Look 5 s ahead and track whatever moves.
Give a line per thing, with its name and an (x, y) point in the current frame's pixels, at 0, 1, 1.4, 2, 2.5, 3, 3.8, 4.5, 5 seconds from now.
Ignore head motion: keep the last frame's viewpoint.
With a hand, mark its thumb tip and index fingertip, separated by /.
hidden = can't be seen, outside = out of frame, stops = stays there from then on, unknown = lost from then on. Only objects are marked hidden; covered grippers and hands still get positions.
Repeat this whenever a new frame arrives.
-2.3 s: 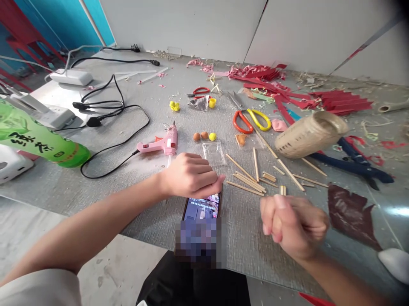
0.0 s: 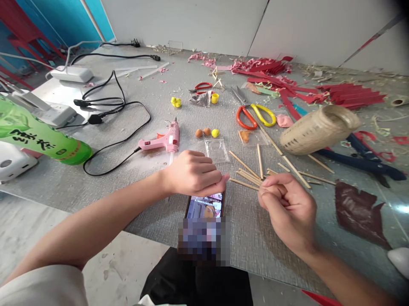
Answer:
right hand: (261, 188)/(264, 189) (260, 189)/(262, 191) (257, 194)/(266, 203) (261, 194)/(263, 197) (264, 195)/(262, 197) (263, 194)/(261, 197) (260, 196)/(259, 198) stops

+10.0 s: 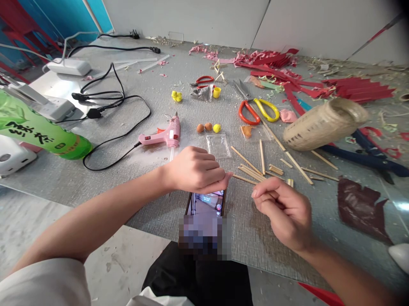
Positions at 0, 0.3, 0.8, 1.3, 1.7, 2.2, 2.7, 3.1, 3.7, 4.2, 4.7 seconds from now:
right hand: (259, 196)/(255, 200) (259, 196)/(254, 201) (256, 197)/(251, 203) (256, 198)/(249, 204) (253, 201)/(249, 207) (243, 206)/(246, 218) (254, 199)/(246, 217) (258, 194)/(254, 214) (256, 195)/(252, 215) (253, 197)/(248, 214) (252, 197)/(246, 214)

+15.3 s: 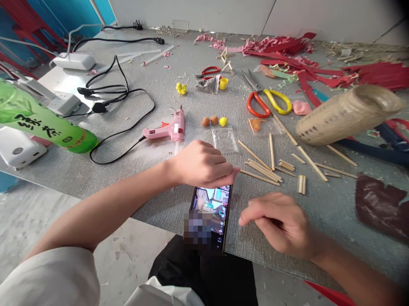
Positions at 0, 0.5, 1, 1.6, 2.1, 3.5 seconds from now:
left hand: (237, 172)/(215, 174) (237, 171)/(214, 175) (239, 171)/(213, 174) (238, 171)/(223, 171) (233, 169)/(226, 168) (224, 168)/(225, 167)
right hand: (251, 212)/(243, 227) (250, 224)/(226, 223) (245, 215)/(226, 206) (241, 230)/(220, 218) (235, 217)/(218, 202) (240, 202)/(224, 186)

